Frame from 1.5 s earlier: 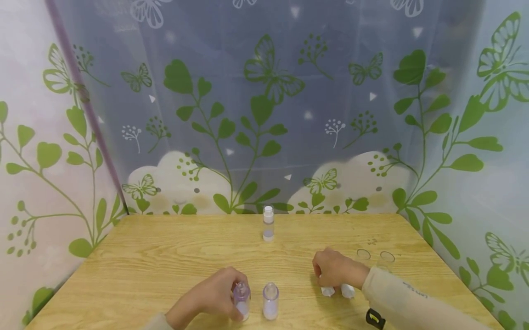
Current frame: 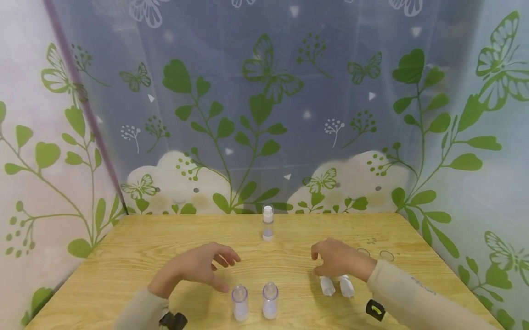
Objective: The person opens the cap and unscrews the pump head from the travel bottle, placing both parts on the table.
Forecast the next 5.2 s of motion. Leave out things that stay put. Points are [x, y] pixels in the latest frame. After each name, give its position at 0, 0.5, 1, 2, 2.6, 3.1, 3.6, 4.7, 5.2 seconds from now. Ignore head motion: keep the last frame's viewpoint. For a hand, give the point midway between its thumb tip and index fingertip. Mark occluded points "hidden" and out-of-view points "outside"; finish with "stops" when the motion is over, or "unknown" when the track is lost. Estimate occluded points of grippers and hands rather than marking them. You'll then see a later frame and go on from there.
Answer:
clear bottle body with white base: [268, 230] [268, 230] [268, 230] [261, 230] [230, 228] [222, 239] [233, 246] [241, 251] [240, 251]
white pump head: [268, 215] [268, 215] [268, 215] [262, 215] [235, 215] [236, 227] [256, 239] [264, 248] [263, 249]
clear plastic cap: [268, 212] [268, 212] [268, 212] [262, 212] [236, 211] [241, 223] [261, 236] [268, 247] [268, 248]
left hand: [237, 268] [249, 236] [265, 226] [268, 227] [239, 231] [235, 241] [247, 243] [253, 249] [252, 249]
right hand: [311, 263] [311, 259] [309, 258] [310, 256] [309, 246] [306, 248] [293, 241] [268, 241] [267, 241]

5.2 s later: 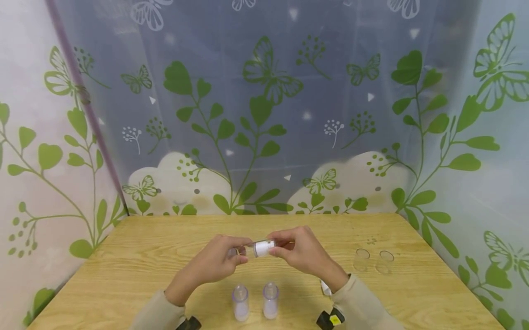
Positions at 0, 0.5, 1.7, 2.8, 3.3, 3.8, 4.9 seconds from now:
clear bottle body with white base: [241, 251] [230, 245] stops
white pump head: [263, 248] [251, 240] stops
clear plastic cap: [268, 247] [283, 234] [321, 237] [342, 239] [343, 246] [341, 252] [338, 255]
left hand: [252, 249] [241, 241] stops
right hand: [267, 241] [284, 230] [316, 234] [336, 239] [339, 244] [336, 247] [331, 248]

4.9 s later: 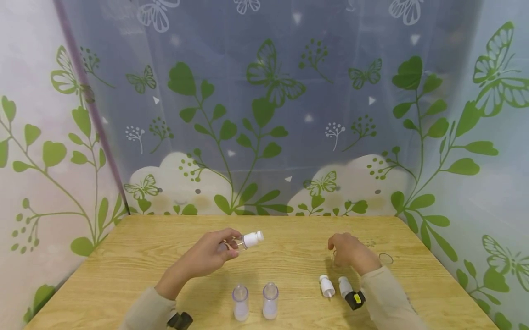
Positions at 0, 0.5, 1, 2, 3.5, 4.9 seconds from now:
clear bottle body with white base: [231, 244] [232, 244] [235, 246] [245, 255] stops
white pump head: [252, 239] [253, 239] [257, 243] [268, 253] [268, 253] [270, 258]
left hand: [243, 242] [243, 242] [247, 245] [256, 252] stops
right hand: [330, 250] [315, 240] [295, 238] [266, 250] stops

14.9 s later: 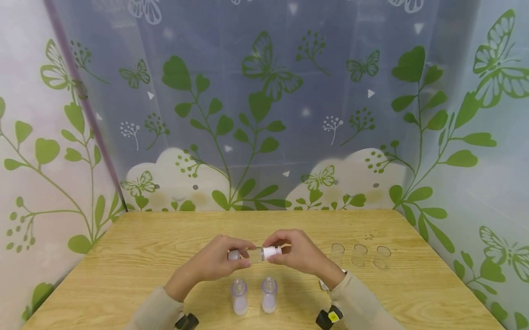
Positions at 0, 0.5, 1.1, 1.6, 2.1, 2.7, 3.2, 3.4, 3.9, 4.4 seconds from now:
white pump head: [270, 252] [270, 251] [270, 251] [271, 249] [271, 250] [271, 251] [271, 249] [272, 248] [280, 246] [294, 262]
right hand: [266, 249] [266, 245] [266, 247] [267, 247] [267, 249] [266, 244] [266, 246] [267, 245] [274, 245] [287, 254]

